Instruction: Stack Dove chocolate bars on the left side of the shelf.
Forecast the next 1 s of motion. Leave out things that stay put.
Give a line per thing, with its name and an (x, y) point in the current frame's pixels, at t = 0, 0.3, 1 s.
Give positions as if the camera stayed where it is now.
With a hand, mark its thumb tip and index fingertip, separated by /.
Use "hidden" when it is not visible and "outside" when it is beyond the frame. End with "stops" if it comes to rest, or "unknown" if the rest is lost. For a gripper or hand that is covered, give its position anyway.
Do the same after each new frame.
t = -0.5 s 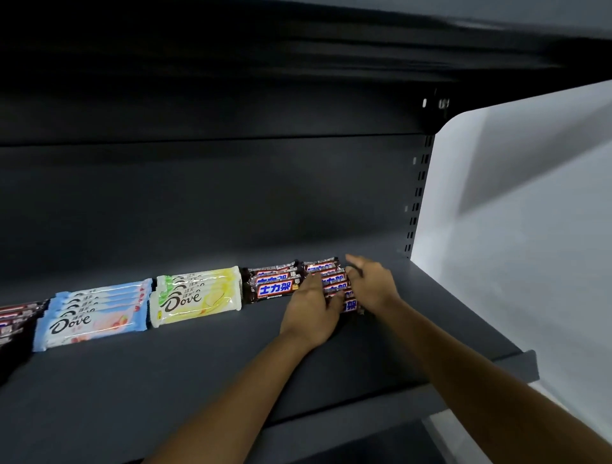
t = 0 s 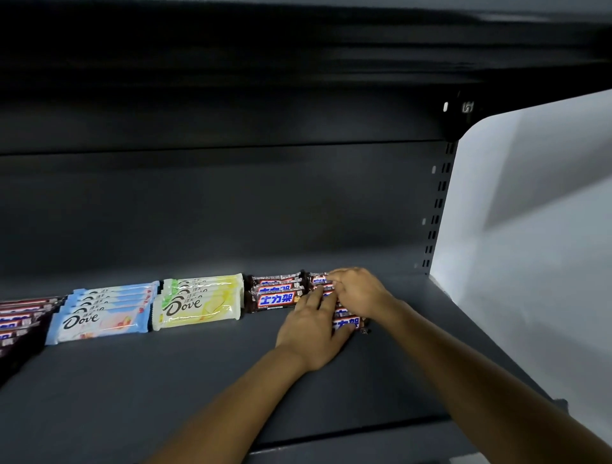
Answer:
left hand: (352, 322)/(335, 285) (351, 321)/(335, 285) (336, 308)/(318, 270)
right hand: (339, 281)/(328, 277) (340, 283)/(335, 287) (347, 288)/(341, 278)

